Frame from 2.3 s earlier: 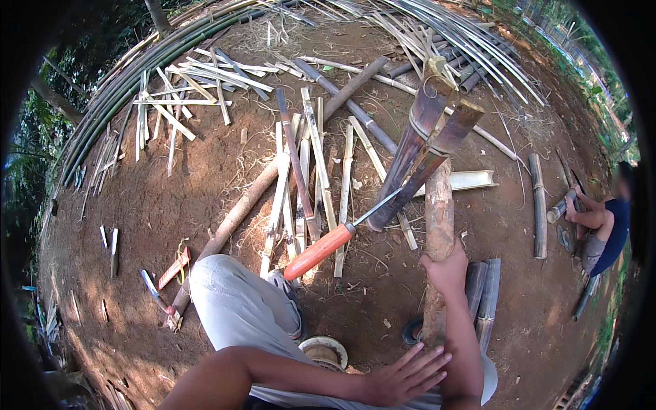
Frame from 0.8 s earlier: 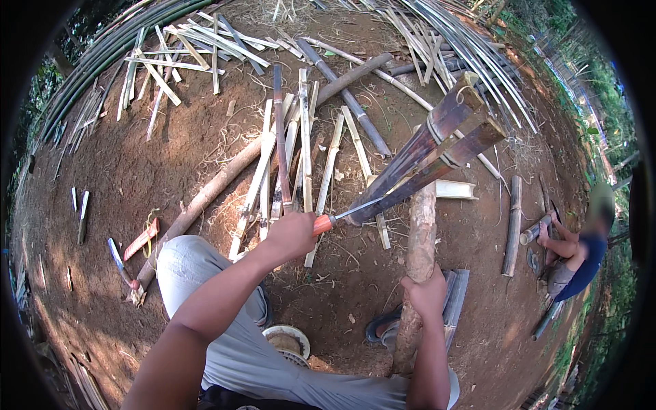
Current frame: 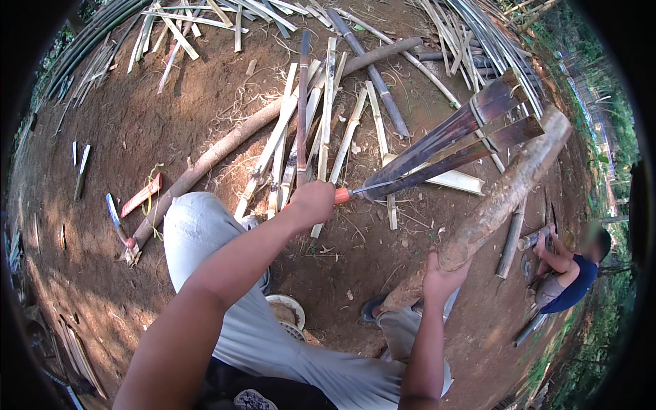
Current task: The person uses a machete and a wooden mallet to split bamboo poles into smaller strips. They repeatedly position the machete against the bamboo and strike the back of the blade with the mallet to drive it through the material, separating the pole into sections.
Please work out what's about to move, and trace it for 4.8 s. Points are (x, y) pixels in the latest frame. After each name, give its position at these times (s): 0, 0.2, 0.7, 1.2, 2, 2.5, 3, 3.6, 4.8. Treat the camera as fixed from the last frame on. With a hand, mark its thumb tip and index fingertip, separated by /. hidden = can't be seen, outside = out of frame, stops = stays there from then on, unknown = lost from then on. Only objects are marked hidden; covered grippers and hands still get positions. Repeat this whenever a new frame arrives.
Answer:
machete with orange handle: (357, 192) (363, 191) (358, 193) (352, 199) (344, 211) (344, 211) (344, 211) (344, 211) (363, 220)
wooden log mallet: (482, 223) (402, 249) (406, 247) (374, 249) stops
wide dark bamboo section: (441, 138) (449, 144) (451, 142) (448, 138) (423, 146) (390, 125) (386, 134) (407, 131) (420, 97)
narrow dark bamboo strip: (456, 159) (468, 163) (468, 162) (468, 173) (458, 176) (458, 250) (462, 256) (434, 150) (441, 145)
left hand: (325, 206)/(322, 202) (331, 200)/(328, 195) (327, 209)/(325, 204) (323, 211)/(321, 207) (506, 134)/(473, 57) (463, 52)/(439, 10) (435, 49)/(409, 8) (487, 144)/(446, 29) (492, 99)/(438, 22)
right hand: (429, 250)/(455, 243) (390, 260)/(413, 253) (389, 263)/(410, 257) (433, 183)/(469, 178) (435, 172)/(442, 171) (464, 241)/(463, 242) (469, 244)/(470, 243) (413, 164)/(426, 150) (343, 228)/(339, 236)

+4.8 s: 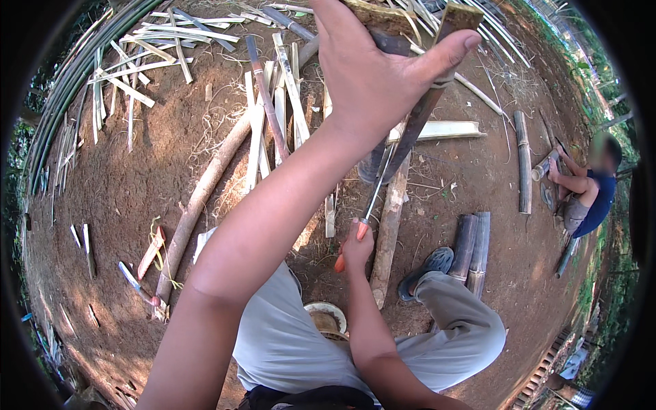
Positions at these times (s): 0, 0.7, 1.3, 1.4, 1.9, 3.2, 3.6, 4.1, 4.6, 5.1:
machete with orange handle: (371, 205) (366, 226) (360, 243) (360, 243) (360, 243) (362, 249) (412, 214) (581, 142) (499, 113) (494, 105)
wide dark bamboo section: (384, 61) (349, 112) (320, 103) (319, 102) (287, 96) (416, 78) (410, 80) (415, 94) (418, 93) (423, 92)
narrow dark bamboo strip: (422, 108) (365, 119) (358, 109) (365, 104) (348, 84) (267, 48) stops
left hand: (462, 37)/outside outside (291, 2)/outside (274, 18)/(237, 6) (233, 65)/(193, 44) (443, 84)/outside (443, 68)/outside (438, 63)/outside (427, 56)/outside (427, 54)/outside
right hand: (353, 220)/(353, 228) (353, 251)/(363, 255) (368, 233)/(376, 226) (377, 204)/(382, 195) (376, 175)/(378, 171) (345, 278)/(360, 278) (388, 245)/(385, 253) (432, 230)/(410, 224) (392, 215)/(393, 199) (387, 216)/(393, 207)

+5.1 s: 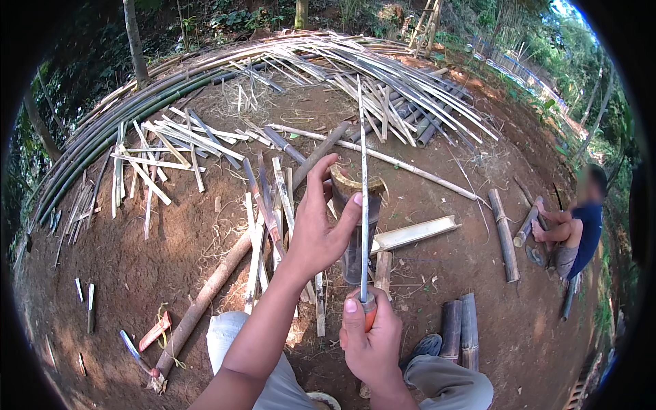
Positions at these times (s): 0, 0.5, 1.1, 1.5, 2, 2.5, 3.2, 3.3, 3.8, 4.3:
machete with orange handle: (365, 238) (368, 237) (369, 240) (395, 234) (419, 218) (412, 217) (390, 193) (388, 193) (409, 206) (390, 194)
wooden log mallet: (382, 277) (382, 277) (382, 277) (382, 277) (382, 277) (382, 277) (382, 277) (382, 277) (382, 321) (563, 214)
wide dark bamboo section: (359, 223) (360, 221) (361, 222) (373, 209) (385, 211) (391, 208) (395, 207) (393, 207) (408, 213) (400, 205)
left hand: (359, 197)/(331, 157) (355, 195)/(331, 157) (347, 190)/(308, 158) (408, 292)/(372, 262) (401, 306)/(378, 266) (394, 288)/(391, 282) (365, 258)/(357, 269) (361, 257)/(355, 268) (371, 266)/(361, 279) (371, 258)/(357, 274)
right hand: (341, 304)/(350, 300) (342, 304)/(352, 299) (344, 301)/(349, 299) (364, 282)/(375, 268) (401, 260)/(396, 245) (400, 202)/(409, 192) (414, 209)/(422, 200) (409, 250)/(417, 243) (368, 351)/(380, 348) (501, 247)/(521, 244)

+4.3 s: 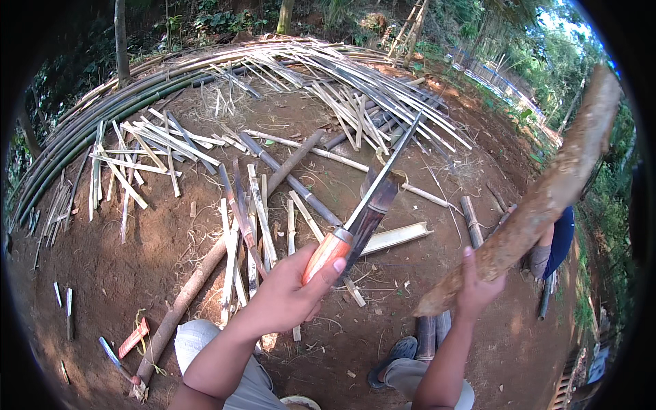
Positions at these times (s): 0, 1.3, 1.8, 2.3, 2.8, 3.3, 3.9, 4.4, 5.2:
machete with orange handle: (363, 205) (354, 242) (358, 238) (344, 268) (332, 265) (324, 279) (331, 281) (330, 280) (320, 291)
wooden log mallet: (528, 220) (429, 227) (500, 196) (411, 256) (485, 243) (391, 295) (364, 313) (351, 325) (357, 313)
wide dark bamboo section: (373, 213) (368, 226) (377, 220) (383, 224) (377, 220) (372, 222) (367, 226) (368, 226) (375, 219)
left hand: (345, 263)/(333, 278) (337, 289)/(320, 291) (342, 283)/(324, 274) (326, 301)/(312, 293) (305, 304)/(299, 293) (298, 311)/(295, 300) (312, 312)/(309, 306) (312, 314)/(310, 305) (299, 319)/(295, 313)
right hand: (472, 252)/(492, 249) (454, 278)/(466, 248) (471, 254)/(487, 234) (406, 301)/(420, 283) (439, 283)/(456, 274) (385, 315)/(395, 305) (382, 329)/(390, 309) (365, 321)/(373, 312) (364, 330)/(375, 321)

